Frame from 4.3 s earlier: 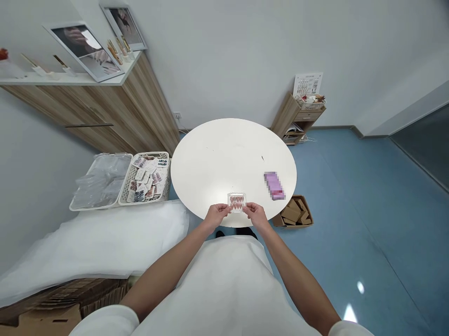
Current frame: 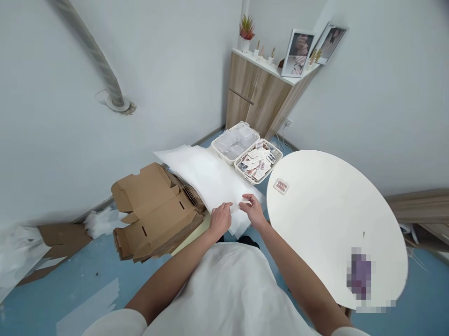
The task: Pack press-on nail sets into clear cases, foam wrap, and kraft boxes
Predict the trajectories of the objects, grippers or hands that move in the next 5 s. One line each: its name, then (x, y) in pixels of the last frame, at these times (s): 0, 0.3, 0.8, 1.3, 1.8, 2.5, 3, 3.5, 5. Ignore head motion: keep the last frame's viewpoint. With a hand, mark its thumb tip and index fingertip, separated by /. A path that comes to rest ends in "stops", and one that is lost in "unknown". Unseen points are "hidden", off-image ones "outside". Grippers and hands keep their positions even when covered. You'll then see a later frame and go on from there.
white foam wrap sheet: (230, 193) (231, 192) (259, 201) (286, 235) (294, 239) (298, 236) (306, 245) (308, 235) (306, 216)
left hand: (229, 215)/(233, 205) (243, 222)/(242, 209) unknown
right hand: (242, 203)/(243, 197) (251, 202)/(247, 199) (296, 222)/(291, 213) (338, 266)/(339, 259) (330, 280)/(329, 262) (332, 249)/(328, 243) (330, 257)/(326, 251) (327, 257)/(322, 245) (311, 260)/(319, 244)

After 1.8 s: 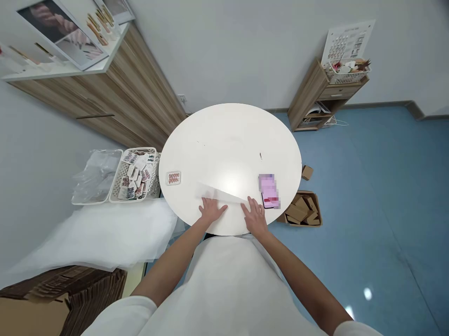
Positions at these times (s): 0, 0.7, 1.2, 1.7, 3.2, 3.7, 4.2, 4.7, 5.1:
clear case of pink press-on nails: (173, 177) (173, 177) (173, 177) (173, 177) (173, 177) (176, 177) (210, 192) (225, 208) (242, 216)
white foam wrap sheet: (228, 202) (226, 199) (227, 204) (224, 196) (207, 185) (207, 185) (222, 189) (237, 192) (237, 193)
right hand: (248, 219)/(240, 206) (237, 194)/(236, 190) (231, 206)/(233, 200) (221, 212)/(225, 199) (231, 215)/(232, 196) (228, 218)/(235, 202) unknown

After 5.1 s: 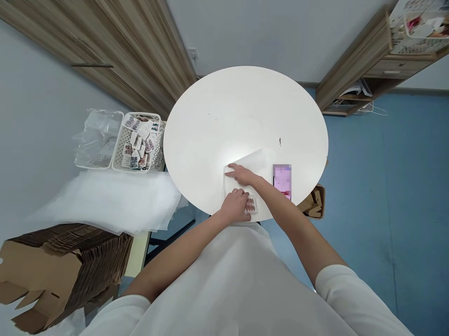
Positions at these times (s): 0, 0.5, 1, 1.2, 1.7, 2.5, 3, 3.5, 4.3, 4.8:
clear case of pink press-on nails: (249, 205) (235, 193) (235, 193) (235, 193) (235, 195) (235, 195) (237, 201) (237, 199) hidden hidden
white foam wrap sheet: (246, 179) (240, 176) (234, 173) (236, 174) (236, 174) (236, 174) (236, 174) (243, 185) (240, 185) (233, 191)
left hand: (247, 214)/(248, 197) (234, 204)/(236, 186) (228, 171)/(228, 159) (223, 170)/(223, 157) (217, 171)/(215, 158) (231, 213)/(231, 190) (229, 213)/(235, 197) (233, 212)/(234, 196) (228, 197)/(219, 177) (217, 194)/(212, 178)
right hand: (237, 178)/(225, 175) (240, 174)/(235, 167) (238, 164)/(235, 152) (239, 183)/(237, 171) (237, 206)/(234, 193) (238, 209)/(235, 189) (242, 212)/(239, 198) (246, 203)/(240, 199) (241, 199)/(237, 196) unknown

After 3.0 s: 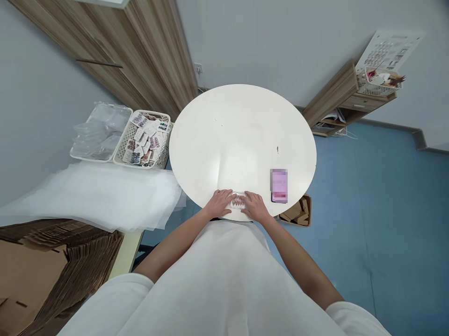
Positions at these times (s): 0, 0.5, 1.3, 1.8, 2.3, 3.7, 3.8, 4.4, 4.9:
clear case of pink press-on nails: (238, 201) (238, 199) hidden hidden hidden (241, 178) (239, 176) hidden hidden
white foam wrap sheet: (240, 179) (243, 187) (242, 186) (236, 190) (238, 193) (237, 174) (236, 171) (239, 173) (240, 174)
left hand: (230, 212)/(237, 196) (234, 211)/(236, 195) (232, 195)/(223, 176) (223, 191)/(219, 176) (229, 208)/(238, 208) (228, 170)/(226, 169) (224, 170)/(222, 167) (231, 185)/(239, 175) (232, 190)/(240, 177)
right hand: (243, 212)/(240, 198) (247, 203)/(241, 199) (243, 198)/(239, 196) unknown

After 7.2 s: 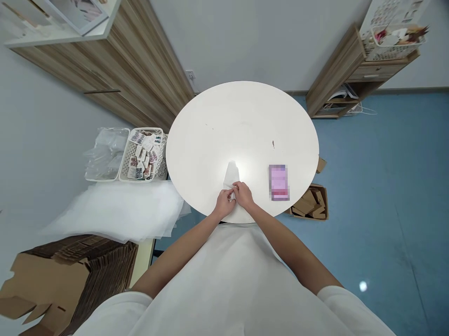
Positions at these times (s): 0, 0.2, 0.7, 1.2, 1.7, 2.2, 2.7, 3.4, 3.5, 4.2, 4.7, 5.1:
white foam wrap sheet: (231, 182) (230, 182) (231, 178) (232, 186) (231, 185) (233, 185) (232, 186) (198, 170) (189, 166) (176, 157) stops
left hand: (233, 200)/(235, 192) (229, 200)/(231, 191) (230, 201)/(232, 187) (231, 206)/(234, 194) (231, 191)/(228, 190) (230, 190)/(222, 184) (228, 196)/(223, 187) (194, 185)/(191, 171) (186, 182)/(183, 167) (176, 173)/(170, 158) (172, 178)/(168, 165) (172, 205)/(175, 197)
right hand: (236, 189)/(232, 186) (236, 189)/(233, 186) (235, 199)/(229, 193) (237, 205)/(231, 199) (234, 186)/(235, 185) (240, 186)/(243, 177) (235, 203)/(236, 191) (200, 184)/(202, 173) (192, 179)/(194, 167) (177, 169)/(180, 158) (177, 174)/(182, 165) (187, 197)/(190, 189)

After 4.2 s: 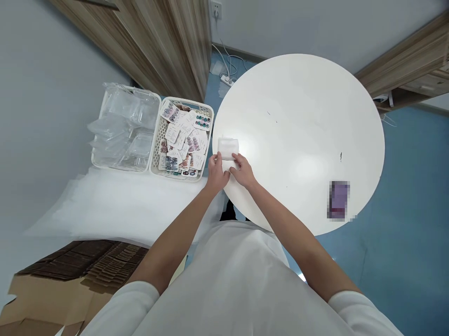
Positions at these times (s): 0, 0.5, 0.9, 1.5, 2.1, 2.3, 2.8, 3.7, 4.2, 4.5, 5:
flat kraft box blank: (56, 306) (56, 306) (56, 306) (56, 306) (56, 306) (56, 306) (85, 300) (69, 319) (49, 335) (51, 334) (57, 332)
left hand: (227, 172)/(221, 151) (226, 180)/(221, 163) (230, 215)/(231, 204) (212, 275)/(207, 262) outside/(115, 324) (123, 333)/(113, 320) (120, 328)/(127, 314) outside outside outside outside
right hand: (232, 169)/(232, 154) (237, 179)/(238, 165) (248, 209)/(246, 195) (237, 237)/(230, 223) (166, 304)/(157, 290) (145, 317)/(132, 303) (133, 307)/(115, 298) outside/(95, 322) outside outside outside

